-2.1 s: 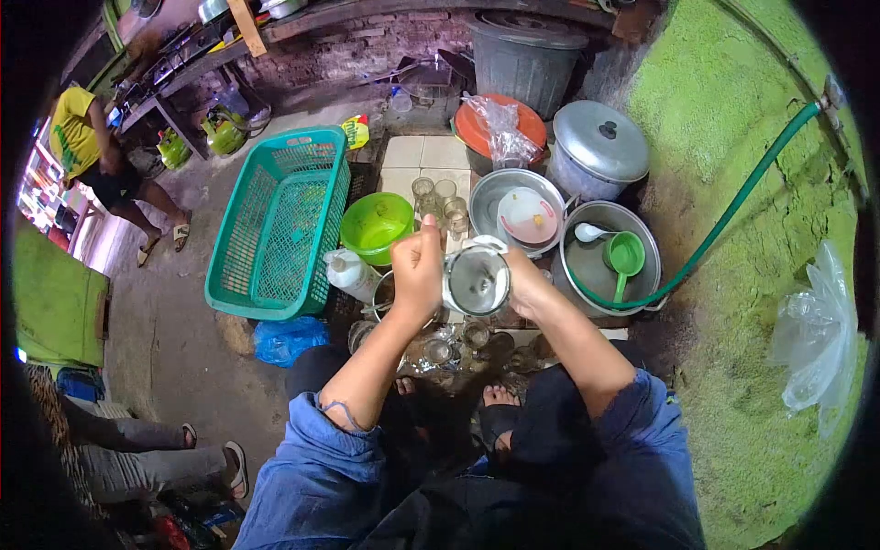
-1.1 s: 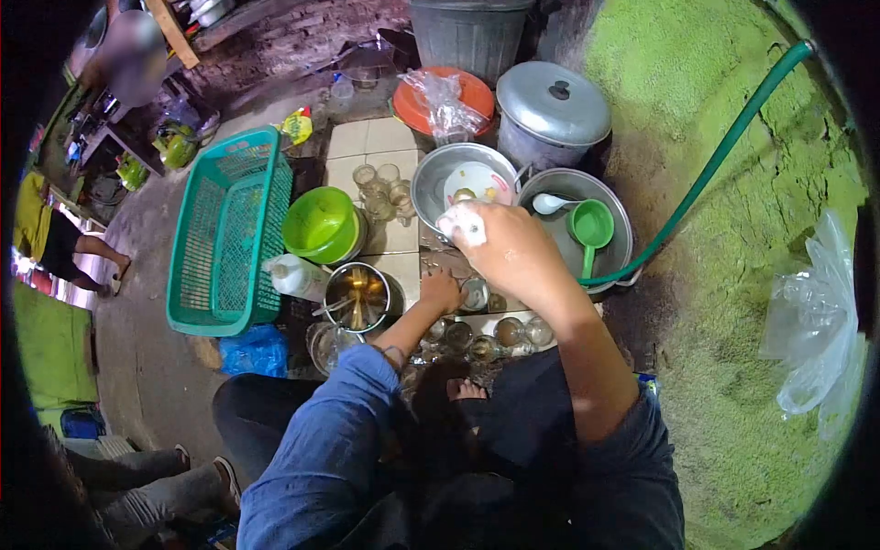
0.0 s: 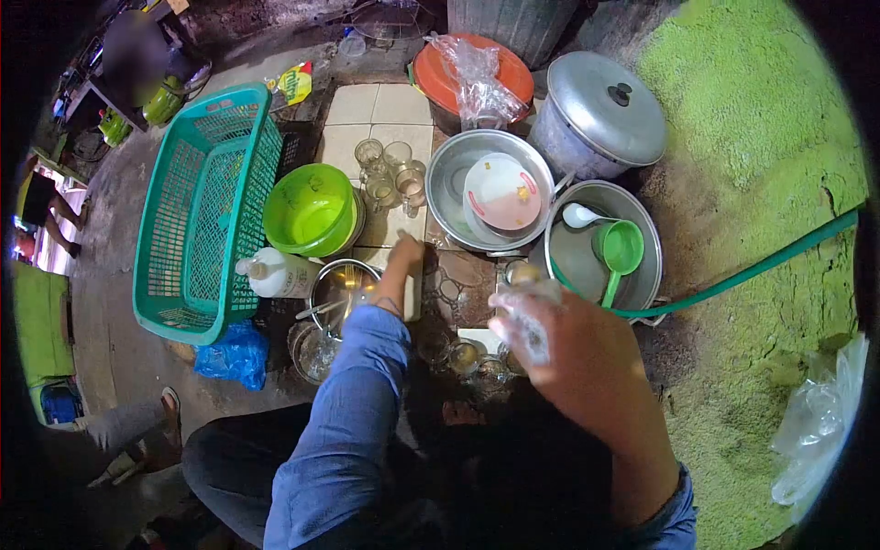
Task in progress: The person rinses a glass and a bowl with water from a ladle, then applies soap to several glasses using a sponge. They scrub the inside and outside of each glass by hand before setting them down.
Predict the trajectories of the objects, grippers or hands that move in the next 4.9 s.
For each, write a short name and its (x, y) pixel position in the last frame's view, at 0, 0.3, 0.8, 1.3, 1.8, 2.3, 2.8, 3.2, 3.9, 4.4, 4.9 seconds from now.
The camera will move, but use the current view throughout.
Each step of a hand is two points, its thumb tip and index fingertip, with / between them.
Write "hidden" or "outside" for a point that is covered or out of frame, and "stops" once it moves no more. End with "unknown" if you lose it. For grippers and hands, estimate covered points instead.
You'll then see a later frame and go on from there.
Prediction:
soapy yellow sponge: (523, 305) (514, 319) (505, 335) (470, 255) (355, 377) (329, 402) (338, 388) (337, 411) (334, 333) (322, 380) (354, 310)
clear glass mug with red print: (410, 186) (410, 186) (415, 254) (363, 308) (333, 395) (318, 398) (325, 390) (323, 404) (364, 331) (345, 341) (341, 341)
left hand: (422, 251)/(412, 236) (426, 212)/(420, 211) (422, 249)/(408, 246) (355, 297)/(322, 295) (338, 340)/(303, 389) (332, 314)/(298, 368) (277, 303)/(281, 349) (231, 333)/(260, 373) (295, 286)/(341, 274) (272, 290)/(329, 290) (254, 282)/(323, 270)
right hand: (508, 328)/(512, 308) (492, 347)/(504, 323) (499, 349)/(512, 295) (450, 267)/(488, 226) (376, 390)/(352, 370) (334, 424)/(328, 399) (359, 411)/(340, 392) (331, 423)/(298, 368) (343, 376)/(309, 321) (348, 412)/(304, 377) (366, 380)/(359, 322)

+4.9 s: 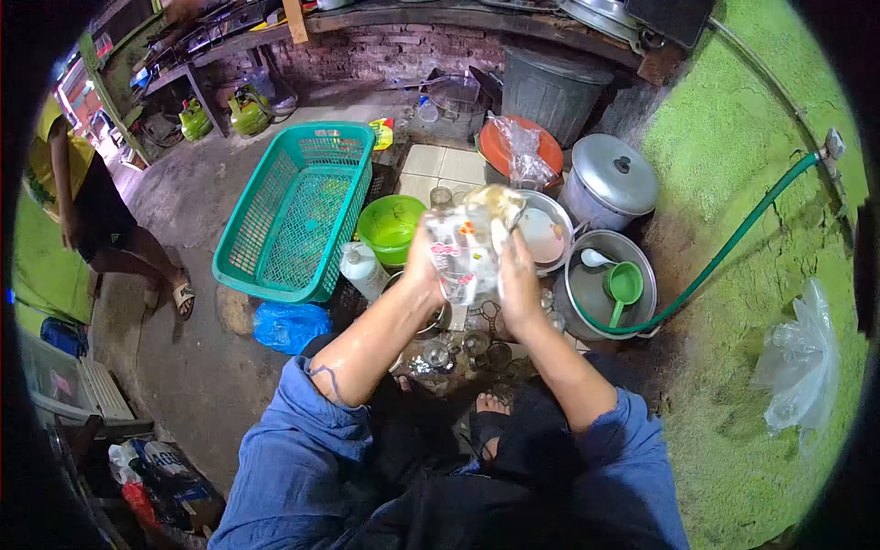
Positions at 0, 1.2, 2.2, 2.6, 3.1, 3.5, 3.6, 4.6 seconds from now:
soapy yellow sponge: (495, 210) (484, 289) (507, 277) (535, 255) (567, 236) (560, 233) (558, 234) (539, 247)
clear glass mug with red print: (461, 256) (455, 244) (462, 272) (566, 278) (565, 284) (535, 280) (536, 275) (523, 237)
left hand: (434, 206)/(474, 205) (404, 190)/(417, 208) (418, 195)/(423, 232) (497, 283)/(464, 284) (496, 301)/(477, 300) (506, 312)/(496, 315) (507, 308)/(498, 314) (451, 242)/(448, 244)
right hand: (495, 239)/(490, 222) (499, 262)/(468, 253) (509, 270)/(499, 256) (555, 250)/(542, 235) (580, 244)/(577, 232) (576, 244)/(571, 228) (576, 246)/(570, 229) (570, 262)/(554, 246)

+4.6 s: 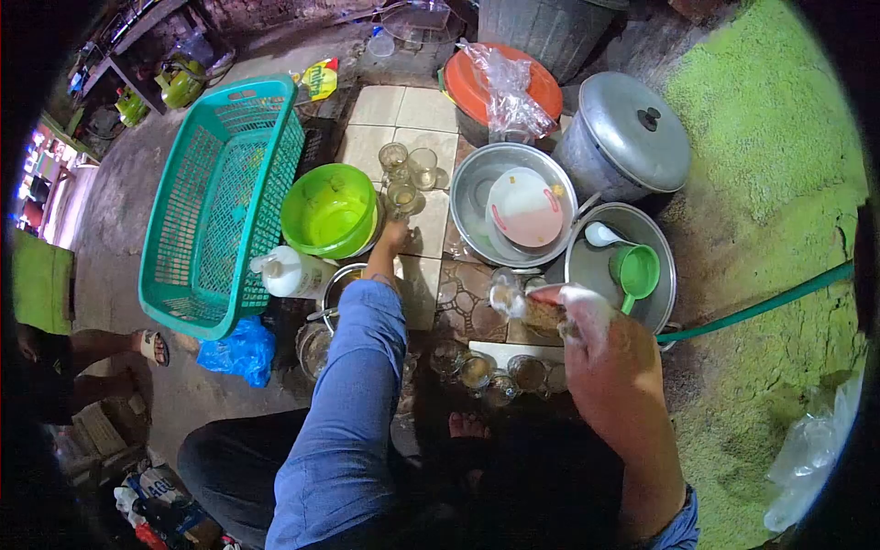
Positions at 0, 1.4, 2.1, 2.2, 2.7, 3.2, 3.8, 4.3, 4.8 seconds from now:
soapy yellow sponge: (533, 307) (495, 368) (415, 387) (416, 392) (467, 434) (382, 413) (379, 435) (440, 451) (414, 405)
clear glass mug: (403, 198) (409, 384) (363, 487) (361, 514) (358, 390) (352, 432) (372, 433) (358, 477) (359, 502)
left hand: (411, 216)/(408, 218) (409, 292)/(428, 307) (424, 382)/(420, 381) (429, 404)/(406, 405) (323, 268)/(383, 274) (359, 307)/(398, 303) (334, 280)/(401, 265) (344, 297)/(388, 297) (343, 301)/(395, 305)
right hand: (587, 342)/(561, 309) (494, 381)/(479, 367) (418, 406)/(405, 388) (418, 409)/(403, 390) (429, 470)/(414, 429) (380, 432)/(337, 414) (374, 458)/(360, 453) (437, 493)/(421, 382) (394, 469)/(430, 332)

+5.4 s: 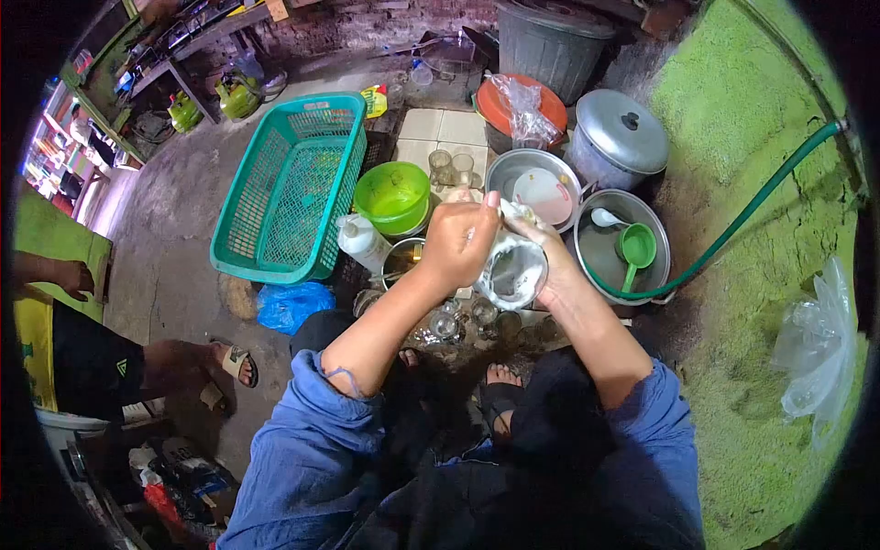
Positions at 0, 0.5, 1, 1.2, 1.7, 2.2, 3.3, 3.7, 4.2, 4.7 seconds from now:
soapy yellow sponge: (517, 220) (527, 229) (586, 206) (589, 209) (590, 215) (574, 211) (549, 218) (547, 218) (533, 218) (518, 207)
clear glass mug: (512, 271) (474, 267) (532, 288) (535, 288) (534, 285) (542, 278) stops
clear glass mug: (443, 323) (443, 323) (443, 323) (443, 323) (443, 323) (443, 323) (443, 323) (441, 330) (447, 324) (431, 292)
left hand: (489, 199)/(479, 232) (488, 237)/(461, 243) (522, 286)/(507, 283) (523, 292)/(514, 289) (521, 292)/(517, 290) (499, 281)/(494, 284) (447, 314)/(465, 314) (440, 325)/(453, 324) (446, 314)/(419, 323) (425, 283)/(415, 282)
right hand: (511, 209)/(497, 205) (532, 216)/(520, 208) (580, 215)/(581, 198) (584, 218)/(585, 200) (588, 223)/(587, 204) (570, 213)/(567, 202) (548, 227)/(545, 214) (546, 227)/(543, 214) (534, 228)/(536, 206) (508, 214)/(516, 194)

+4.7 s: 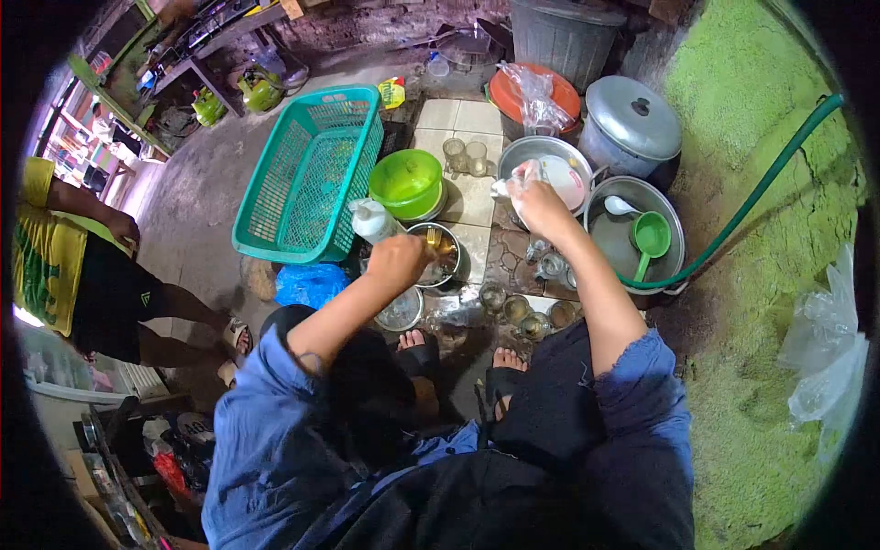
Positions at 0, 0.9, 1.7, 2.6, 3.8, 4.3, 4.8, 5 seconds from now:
soapy yellow sponge: (512, 186) (462, 263) (461, 276) (447, 184) (455, 198) (490, 215) (483, 238) (506, 203)
clear glass mug: (429, 268) (425, 263) (430, 265) (458, 217) (405, 197) (434, 207) (470, 221) (481, 233)
left hand: (424, 259)/(415, 259) (454, 226)/(428, 242) (464, 211)/(444, 233) (414, 173)/(439, 176) (398, 165)/(427, 160) (379, 164)/(401, 180) (416, 175)/(422, 206) (448, 188)/(442, 212)
right hand: (501, 192)/(511, 174) (442, 268)/(438, 259) (431, 255)/(424, 249) (443, 214)/(428, 193) (443, 212)/(441, 184) (465, 211)/(457, 205) (489, 196)/(460, 204) (498, 186)/(482, 189)

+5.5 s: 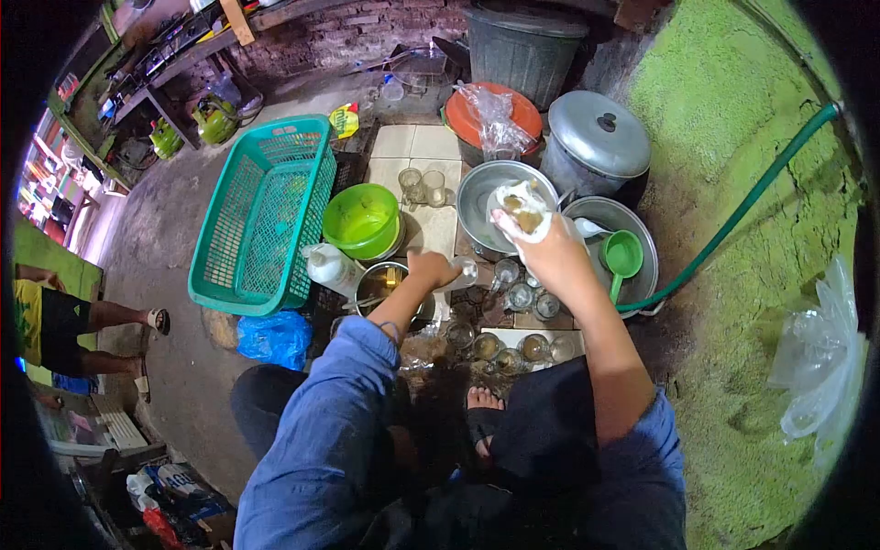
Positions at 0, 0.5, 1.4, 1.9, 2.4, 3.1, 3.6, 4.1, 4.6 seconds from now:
soapy yellow sponge: (523, 212) (519, 224) (509, 234) (493, 244) (525, 214) (443, 267) (417, 315) (451, 303) (407, 191)
clear glass mug: (461, 272) (477, 273) (481, 265) (481, 265) (481, 265) (481, 265) (481, 265) hidden hidden
clear glass mug: (411, 183) (411, 183) (409, 178) (431, 219) (416, 263) (408, 269) (368, 323) (396, 323) (369, 239)
left hand: (462, 269)/(440, 268) (474, 284)/(468, 286) (426, 200)/(417, 189) (439, 209)/(433, 217) (422, 265)/(410, 271) (406, 232)/(382, 267) (419, 248)/(392, 274) (413, 262)/(395, 283) (336, 177)/(373, 190)
right hand: (503, 216)/(508, 213) (508, 230)/(524, 226) (506, 240)/(504, 230) (503, 262)/(500, 240) (494, 217)/(523, 206) (440, 284)/(427, 267) (390, 313)/(381, 307) (414, 298)/(392, 282) (423, 259)/(413, 204)

